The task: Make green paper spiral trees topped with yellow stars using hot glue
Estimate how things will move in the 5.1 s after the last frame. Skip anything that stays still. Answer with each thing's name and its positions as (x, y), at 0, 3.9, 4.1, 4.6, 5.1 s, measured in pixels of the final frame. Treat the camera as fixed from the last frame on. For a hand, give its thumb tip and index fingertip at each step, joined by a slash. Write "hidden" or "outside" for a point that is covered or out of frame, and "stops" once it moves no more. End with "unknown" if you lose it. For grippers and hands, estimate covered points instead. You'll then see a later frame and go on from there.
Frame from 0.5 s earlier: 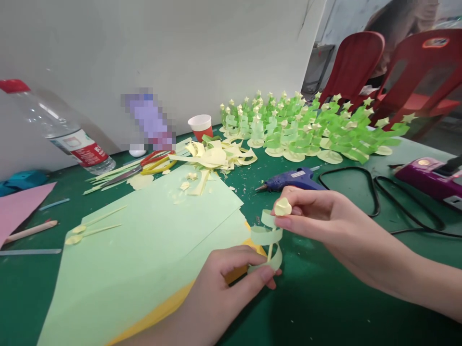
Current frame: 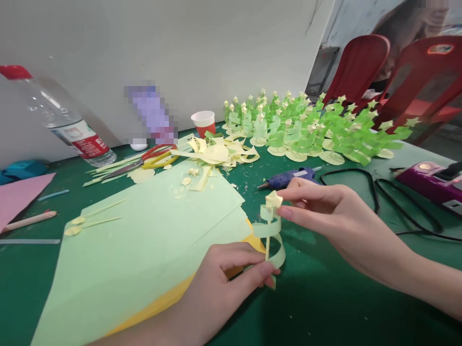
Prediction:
green paper spiral tree with yellow star: (270, 232) (238, 209) (238, 211) (249, 210) (245, 198)
blue hot glue gun: (295, 178) (337, 164) (308, 187) (293, 186) hidden
left hand: (273, 264)/(279, 298) (250, 236)/(252, 263) (251, 234)/(253, 265) (260, 242)/(261, 277) (248, 230)/(239, 230)
right hand: (274, 209)/(271, 212) (325, 208)/(338, 191) (304, 199)/(325, 199) (259, 195)/(256, 195) (237, 193)/(257, 204)

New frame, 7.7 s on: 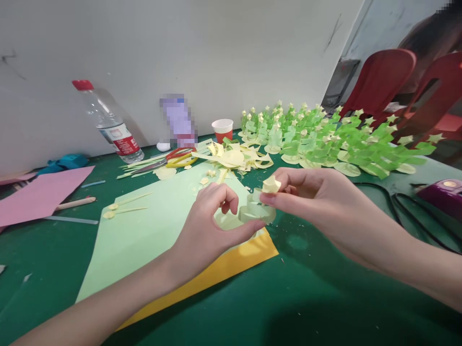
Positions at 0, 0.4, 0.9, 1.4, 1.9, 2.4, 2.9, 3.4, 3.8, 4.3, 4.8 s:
green paper spiral tree with yellow star: (261, 205) (260, 206) (264, 198) (263, 192) (262, 188) (252, 201) (250, 209) (244, 212) (237, 206) (224, 199) (220, 199)
blue hot glue gun: (307, 186) (307, 186) (307, 186) (307, 186) (307, 186) (307, 186) (307, 186) (307, 186) (307, 186) (324, 196) (313, 189)
left hand: (259, 217)/(230, 217) (260, 216)/(230, 217) (206, 168)/(201, 182) (175, 177)/(175, 179) (194, 184)/(194, 192) (234, 197)/(235, 200) (259, 197)/(254, 192) (257, 200)/(255, 200) (241, 193)/(242, 192) (221, 189)/(219, 185) (218, 188)/(216, 183)
right hand: (260, 201)/(274, 213) (259, 202)/(273, 212) (260, 189)/(282, 201) (260, 181)/(279, 194) (261, 179)/(279, 193) (253, 188)/(261, 202) (249, 200)/(253, 210) (251, 207)/(244, 206) (279, 173)/(286, 191) (333, 209)/(345, 206) (322, 209)/(326, 197)

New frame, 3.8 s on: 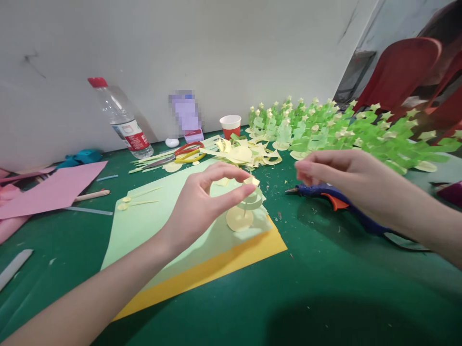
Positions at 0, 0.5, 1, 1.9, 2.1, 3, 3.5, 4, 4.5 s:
green paper spiral tree with yellow star: (248, 199) (234, 192) (231, 193) (231, 199) (232, 199) (231, 199) (230, 197) (226, 193) (235, 201)
blue hot glue gun: (338, 198) (335, 193) (325, 185) (286, 203) (287, 203) (287, 203) (273, 198) (248, 199) (325, 164)
left hand: (252, 186)/(253, 185) (231, 183)/(230, 178) (228, 181)/(227, 177) (231, 186)/(231, 183) (231, 188)/(231, 183) (230, 187)/(230, 184) (226, 185)/(227, 181) (220, 180)/(222, 176) (229, 187)/(228, 184)
right hand: (292, 167)/(297, 186) (344, 206)/(357, 204) (333, 205)/(337, 194) (290, 225)/(294, 217) (290, 226)/(296, 220) (292, 222)/(299, 221) (292, 216)/(292, 206) (267, 219)/(287, 219) (305, 194)/(356, 188)

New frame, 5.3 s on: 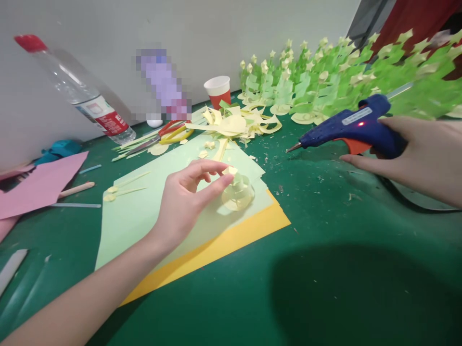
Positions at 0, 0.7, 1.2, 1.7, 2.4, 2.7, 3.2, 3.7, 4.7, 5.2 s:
green paper spiral tree with yellow star: (236, 187) (235, 189) (233, 189) (232, 191) (233, 194) (233, 193) (234, 167) (218, 175) stops
blue hot glue gun: (357, 127) (344, 148) stops
round yellow paper base: (238, 197) (238, 197) (238, 197) (238, 197) (238, 197) (238, 197) (237, 180) (228, 181) stops
left hand: (229, 178)/(229, 173) (233, 176)/(232, 175) (232, 178)/(233, 176) (205, 183)/(209, 184) (220, 216)/(230, 212) (221, 216)/(230, 213) (209, 208)/(220, 209) (212, 206)/(224, 197) stops
right hand: (342, 164)/(379, 151) (242, 179)/(238, 183) (235, 180)/(230, 185) (234, 184)/(230, 189) (234, 188)/(230, 194) (234, 187)/(231, 193) (235, 158)/(241, 163) (215, 167)/(218, 171) stops

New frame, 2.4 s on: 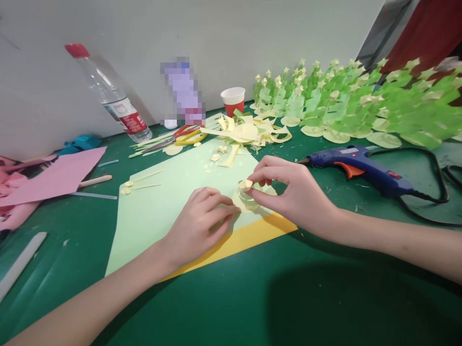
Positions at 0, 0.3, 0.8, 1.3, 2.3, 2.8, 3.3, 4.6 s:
green paper spiral tree with yellow star: (247, 195) (247, 195) (250, 171) (233, 177) (231, 179) (231, 179) (232, 178) (231, 175)
round yellow paper base: (247, 202) (247, 202) (249, 184) (239, 184) (238, 185) stops
left hand: (231, 216)/(240, 213) (233, 216)/(240, 214) (223, 206)/(231, 210) (224, 206)/(234, 198) (226, 208)/(234, 199) (227, 208)/(235, 200) (134, 134)/(143, 146) unknown
right hand: (248, 190)/(244, 195) (248, 189)/(245, 195) (252, 163)/(257, 167) (231, 170)/(233, 173) (233, 171)/(236, 176) (231, 171)/(234, 176) (230, 170)/(231, 177) (232, 167)/(232, 175)

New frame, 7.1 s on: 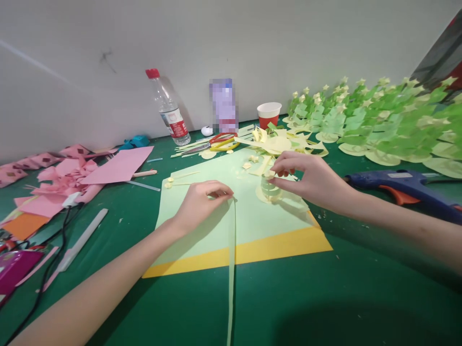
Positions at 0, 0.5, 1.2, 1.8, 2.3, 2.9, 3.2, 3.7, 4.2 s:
long light green paper strip: (232, 269) (238, 267) (236, 268) (238, 270) (235, 267) (234, 259) stops
left hand: (230, 196)/(233, 200) (235, 191)/(241, 192) (234, 196)/(238, 196) (232, 199)/(237, 202) (234, 201)/(239, 207) (235, 198)/(239, 195) (235, 196)/(239, 197) (232, 196)/(238, 194) (232, 190)/(235, 189)

